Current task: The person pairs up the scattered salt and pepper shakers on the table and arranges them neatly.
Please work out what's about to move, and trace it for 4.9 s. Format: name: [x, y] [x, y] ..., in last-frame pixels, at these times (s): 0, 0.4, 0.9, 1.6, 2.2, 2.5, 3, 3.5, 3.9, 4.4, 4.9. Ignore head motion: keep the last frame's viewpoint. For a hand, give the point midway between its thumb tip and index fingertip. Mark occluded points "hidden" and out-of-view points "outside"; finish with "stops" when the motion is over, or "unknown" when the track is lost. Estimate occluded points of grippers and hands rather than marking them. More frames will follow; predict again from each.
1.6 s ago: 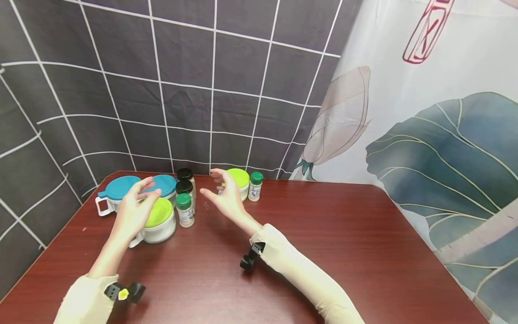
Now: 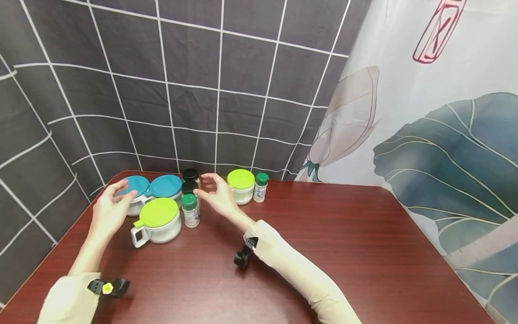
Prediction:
glass shaker with black cap: [191, 193] [191, 193] [191, 193] [191, 193] [191, 193] [192, 193] [197, 195] [199, 197] stops
left hand: [131, 184] [126, 187] [121, 189] [113, 195] [112, 197] [112, 197] [110, 197] [113, 200] [113, 201] [110, 204] [111, 205]

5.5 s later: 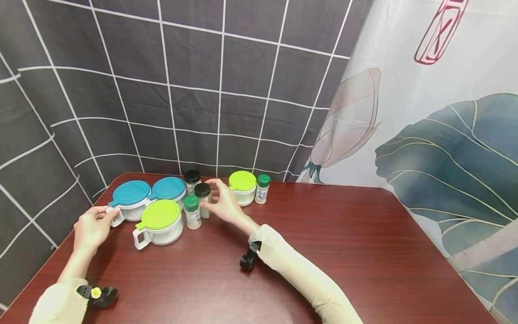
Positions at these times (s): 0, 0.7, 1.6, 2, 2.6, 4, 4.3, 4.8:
white seasoning pot with blue lid: [133, 200] [131, 201] [122, 198] [119, 193] [122, 186] [151, 180] [160, 180] [172, 179]
glass shaker with black cap: [203, 200] [206, 202] [209, 202] [210, 201] [216, 198] [225, 198] [229, 198] [238, 199]
left hand: [113, 210] [108, 212] [97, 209] [93, 204] [95, 196] [123, 187] [133, 185] [145, 183]
right hand: [205, 194] [207, 195] [211, 196] [212, 195] [217, 193] [227, 193] [231, 192] [241, 193]

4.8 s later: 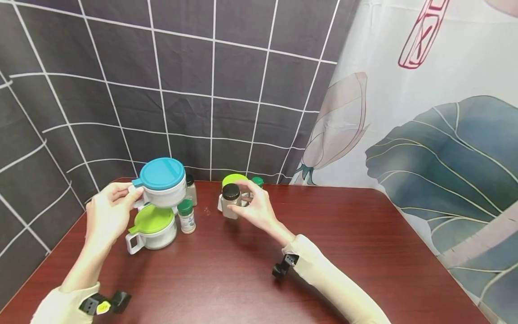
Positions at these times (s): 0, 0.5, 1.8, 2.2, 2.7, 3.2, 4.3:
white seasoning pot with blue lid: [164, 182] [175, 181] [215, 189] [224, 193] [235, 198] [243, 200] [258, 203]
glass shaker with black cap: [231, 201] [237, 200] [258, 201] [265, 201] [271, 202] [276, 203] [286, 202]
left hand: [138, 186] [150, 185] [194, 190] [204, 193] [217, 198] [227, 201] [244, 204]
right hand: [233, 195] [240, 195] [262, 196] [269, 196] [275, 197] [281, 197] [291, 196]

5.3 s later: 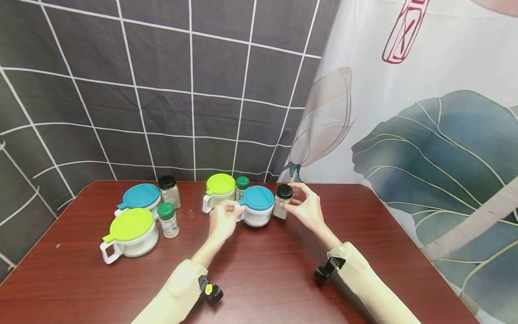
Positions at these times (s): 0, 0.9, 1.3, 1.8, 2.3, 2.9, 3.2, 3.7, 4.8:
white seasoning pot with blue lid: [257, 205] [265, 199] [267, 197] [270, 196] [273, 195] stops
glass shaker with black cap: [282, 202] [289, 198] [292, 197] [294, 197] stops
left hand: [244, 207] [252, 202] [255, 199] [259, 199] [262, 196] stops
right hand: [287, 195] [295, 191] [297, 191] [300, 190] stops

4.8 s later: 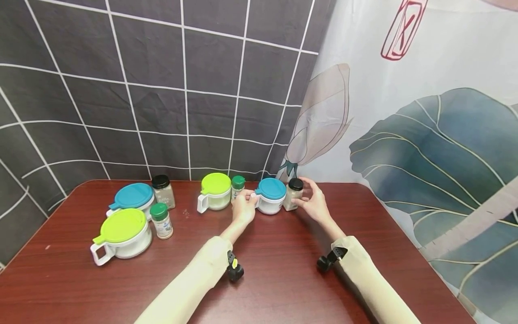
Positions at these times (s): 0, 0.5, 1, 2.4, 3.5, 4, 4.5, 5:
left hand: [259, 196] [261, 195] [263, 195] [262, 194] [254, 198] [245, 200] [234, 201] [222, 202]
right hand: [300, 189] [300, 189] [302, 189] [304, 190] [299, 192] [290, 194] [280, 194] [267, 195]

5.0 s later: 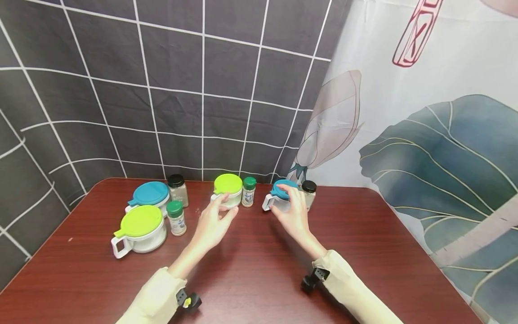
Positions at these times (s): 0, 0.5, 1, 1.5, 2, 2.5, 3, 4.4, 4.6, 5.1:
left hand: [235, 201] [222, 204] [208, 208] [193, 209] [181, 208] [166, 207] [144, 208] [116, 225] [117, 227] [122, 233]
right hand: [278, 196] [264, 198] [249, 200] [235, 201] [219, 203] [207, 203] [200, 204] [183, 209] [181, 210] [177, 212]

